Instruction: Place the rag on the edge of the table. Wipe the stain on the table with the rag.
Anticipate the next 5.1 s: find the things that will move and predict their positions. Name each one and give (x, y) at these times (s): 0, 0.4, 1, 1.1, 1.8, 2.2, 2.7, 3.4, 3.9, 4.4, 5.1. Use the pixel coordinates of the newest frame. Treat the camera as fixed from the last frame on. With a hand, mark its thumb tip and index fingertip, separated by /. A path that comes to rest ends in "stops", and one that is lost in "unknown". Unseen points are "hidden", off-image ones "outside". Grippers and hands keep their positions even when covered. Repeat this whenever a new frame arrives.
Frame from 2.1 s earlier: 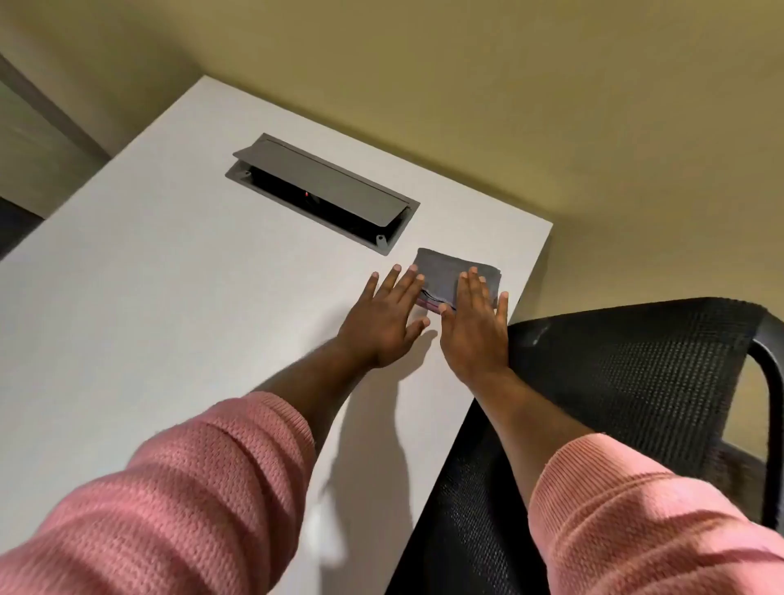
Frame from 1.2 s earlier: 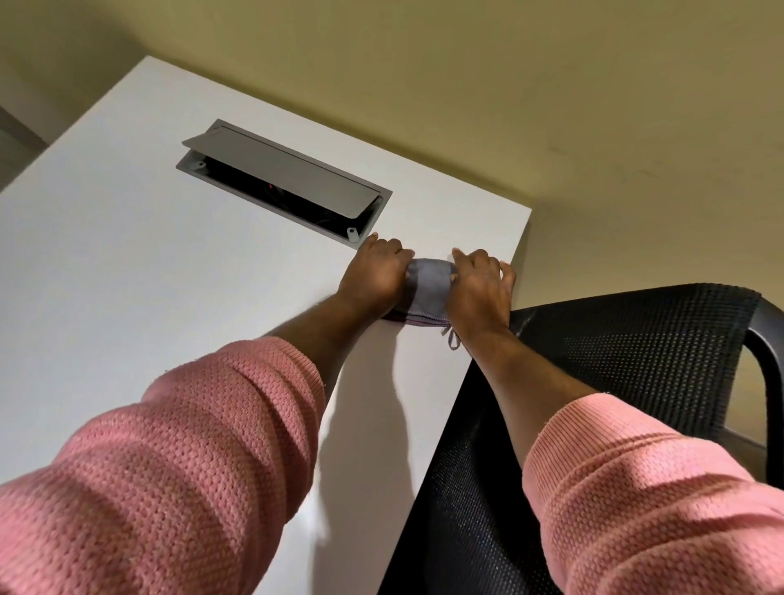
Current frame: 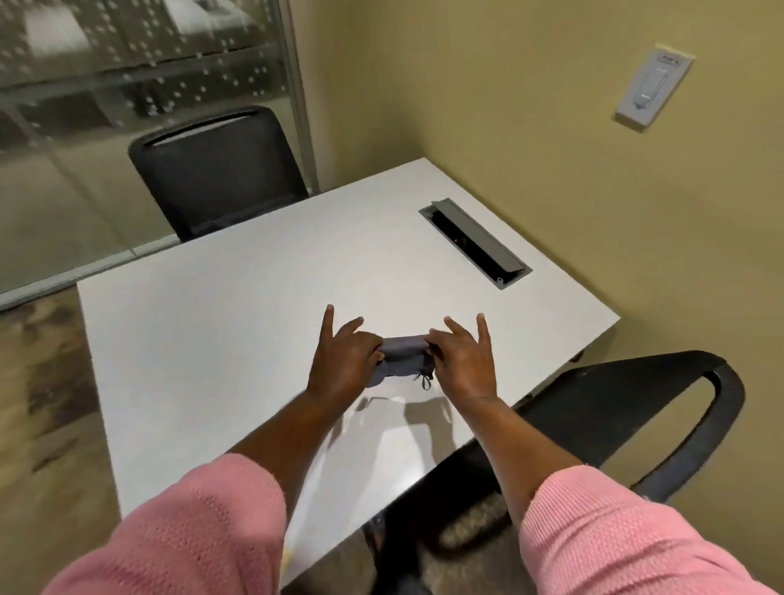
folded gray rag with pink trim: (403, 357) (310, 456) outside outside (268, 558) (268, 555) (258, 536) (271, 517) (286, 512) (286, 546) (263, 568)
left hand: (370, 351)/(372, 357) (271, 451)/(276, 455) (223, 586)/(229, 575) (228, 592)/(233, 581) (291, 562)/(257, 543) (316, 541)/(267, 525) (293, 530)/(262, 507) (305, 514)/(278, 491) (321, 507)/(296, 483) (315, 535)/(290, 515) (294, 559)/(266, 539)
right hand: (440, 359)/(429, 345) (357, 442)/(343, 428) (291, 544)/(278, 528) (294, 549)/(279, 532) (319, 487)/(302, 464) (331, 475)/(321, 443) stops

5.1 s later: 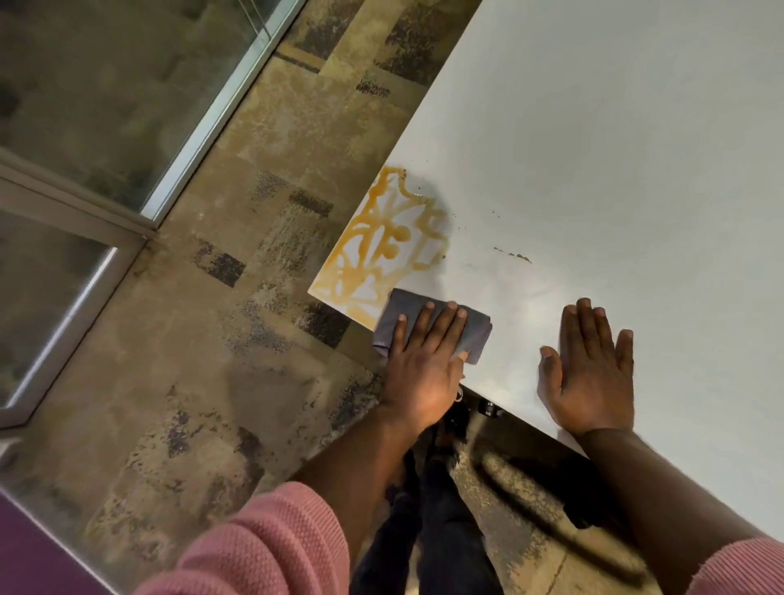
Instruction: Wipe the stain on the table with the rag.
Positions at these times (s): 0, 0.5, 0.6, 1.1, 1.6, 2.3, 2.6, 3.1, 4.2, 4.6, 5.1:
folded gray rag with pink trim: (432, 326) (398, 334) (394, 323) (364, 315) (344, 289) (392, 295) (426, 249) (429, 307) (511, 286) (513, 285) (507, 236)
left hand: (453, 353)/(453, 311) (423, 352)/(419, 312) (417, 345)/(413, 303) (387, 331)/(380, 294) (370, 304)/(360, 268) (414, 322)/(415, 281) (449, 273)/(453, 239) (457, 328)/(460, 289) (481, 309)/(468, 261) (427, 279)/(397, 239) (429, 277)/(401, 235)
right hand: (556, 350)/(578, 312) (508, 335)/(530, 297) (483, 328)/(507, 291) (483, 330)/(507, 292) (479, 332)/(503, 293) (480, 330)/(501, 289) (482, 327)/(502, 289) (504, 323)/(524, 285) (546, 287)/(557, 249) (488, 315)/(495, 278) (471, 261)/(484, 227)

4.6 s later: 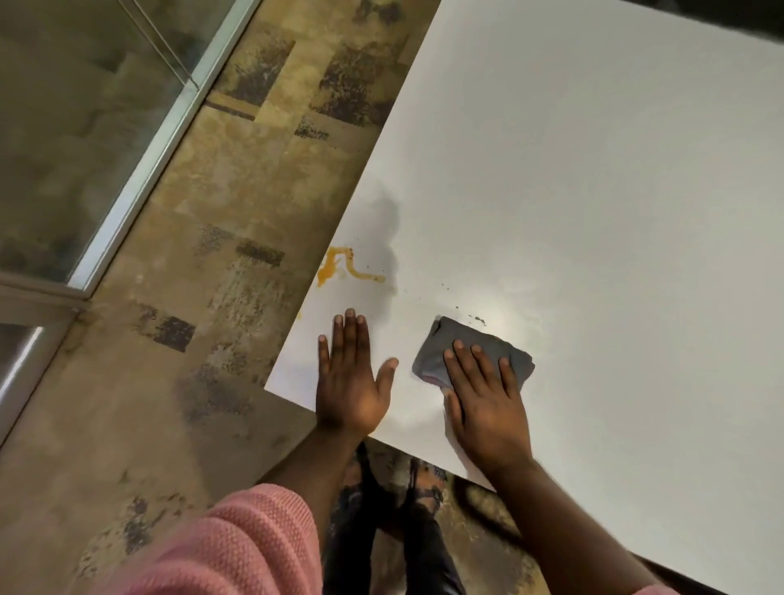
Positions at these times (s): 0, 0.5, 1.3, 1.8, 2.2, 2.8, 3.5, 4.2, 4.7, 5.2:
folded gray rag with pink trim: (473, 356) (461, 307) (450, 303) (413, 296) (374, 249) (336, 273) (312, 328) (337, 269) (347, 271) (338, 299)
left hand: (389, 357)/(355, 319) (392, 355)/(359, 315) (383, 354)/(357, 317) (385, 355)/(359, 317) (385, 350)/(357, 314) (381, 383)/(353, 343) (288, 377)/(260, 348) (348, 253)/(314, 246) (337, 262)/(313, 264) (329, 287)/(312, 296)
right hand: (454, 388)/(455, 349) (430, 334)/(439, 299) (433, 320)/(435, 282) (397, 324)/(390, 290) (362, 276)/(354, 244) (324, 295)/(315, 262) (301, 357)/(291, 323) (396, 314)/(401, 276) stops

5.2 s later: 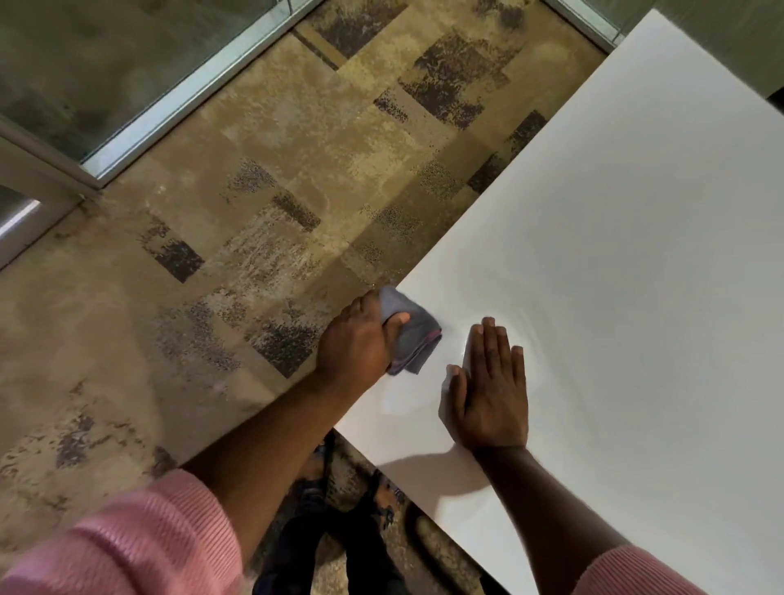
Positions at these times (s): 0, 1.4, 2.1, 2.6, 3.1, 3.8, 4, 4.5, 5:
folded gray rag with pink trim: (404, 329) (341, 381) (388, 433) (379, 464) (374, 467) (384, 449) (394, 458) (483, 562) (333, 390)
left hand: (403, 315)/(373, 311) (331, 360)/(324, 360) (367, 427)/(322, 424) (400, 513)/(409, 487) (343, 483)/(368, 492) (342, 450)/(334, 421) (390, 455)/(354, 438) (478, 567)/(437, 528) (325, 403)/(305, 388)
right hand: (460, 367)/(484, 327) (439, 381)/(475, 330) stops

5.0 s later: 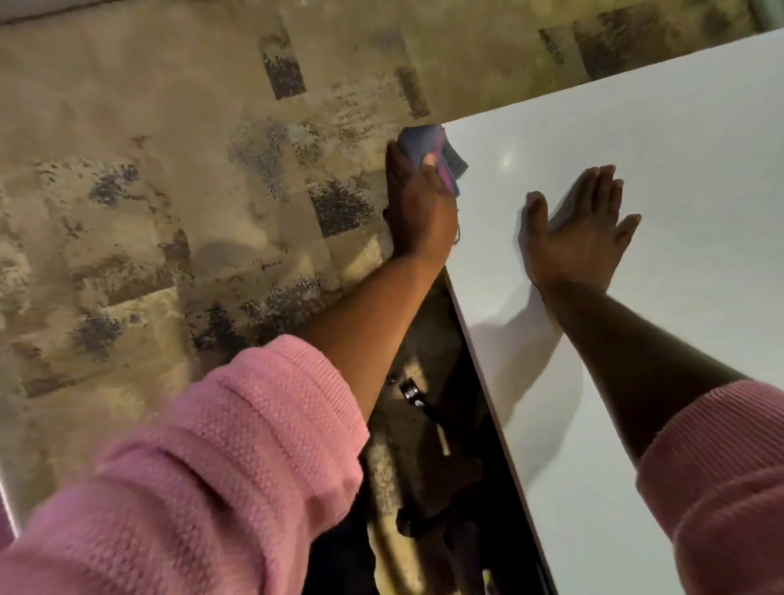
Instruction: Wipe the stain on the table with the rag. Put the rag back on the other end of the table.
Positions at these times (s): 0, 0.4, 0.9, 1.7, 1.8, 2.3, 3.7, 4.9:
folded gray rag with pink trim: (431, 158) (487, 336) (437, 117) (511, 132) (504, 121) (582, 78) outside outside
left hand: (422, 158)/(402, 148) (482, 333)/(474, 307) (455, 118)/(455, 122) (511, 92)/(528, 87) (515, 85)/(526, 88) (602, 39)/(591, 52) outside outside
right hand: (542, 196)/(603, 173) (537, 200)/(597, 177) (542, 197)/(595, 176) (541, 120)/(551, 126) (504, 120)/(537, 122) (600, 109)/(599, 110) outside outside

